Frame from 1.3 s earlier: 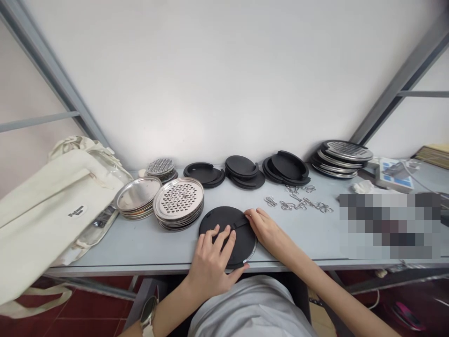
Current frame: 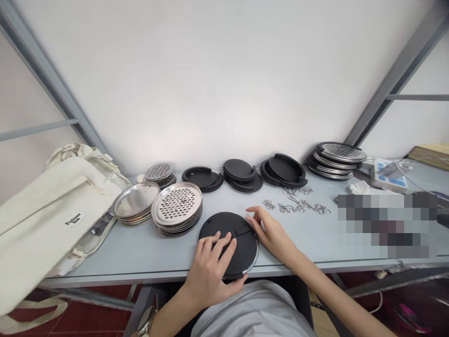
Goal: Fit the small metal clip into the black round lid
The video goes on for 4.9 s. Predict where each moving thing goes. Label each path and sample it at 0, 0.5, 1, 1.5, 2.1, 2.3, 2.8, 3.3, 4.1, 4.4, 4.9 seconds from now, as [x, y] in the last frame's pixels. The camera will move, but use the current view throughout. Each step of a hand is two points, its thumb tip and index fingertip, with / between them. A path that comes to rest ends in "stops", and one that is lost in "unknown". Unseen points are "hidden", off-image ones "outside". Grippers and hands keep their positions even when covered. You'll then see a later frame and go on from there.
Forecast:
right hand: [251, 218]/[247, 214] [250, 221]/[246, 225] [250, 227]/[246, 223] [250, 226]/[245, 222] [250, 227]/[247, 223] [251, 225]/[250, 227] [250, 220]/[252, 219] [253, 217]/[247, 222] [256, 219]/[251, 211] [255, 218]/[253, 214] [251, 220]/[248, 222]

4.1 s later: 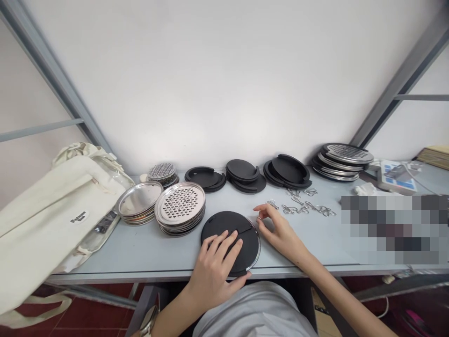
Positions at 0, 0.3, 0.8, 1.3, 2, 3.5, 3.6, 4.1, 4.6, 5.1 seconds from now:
small metal clip: [257, 219] [255, 218] [252, 220] stops
right hand: [260, 219]/[254, 211] [258, 219]/[256, 215] [254, 220]/[251, 223] [255, 220]/[248, 224] [253, 226]/[248, 224] [256, 224]/[245, 223] [255, 225]/[246, 225] [255, 222]/[247, 219] stops

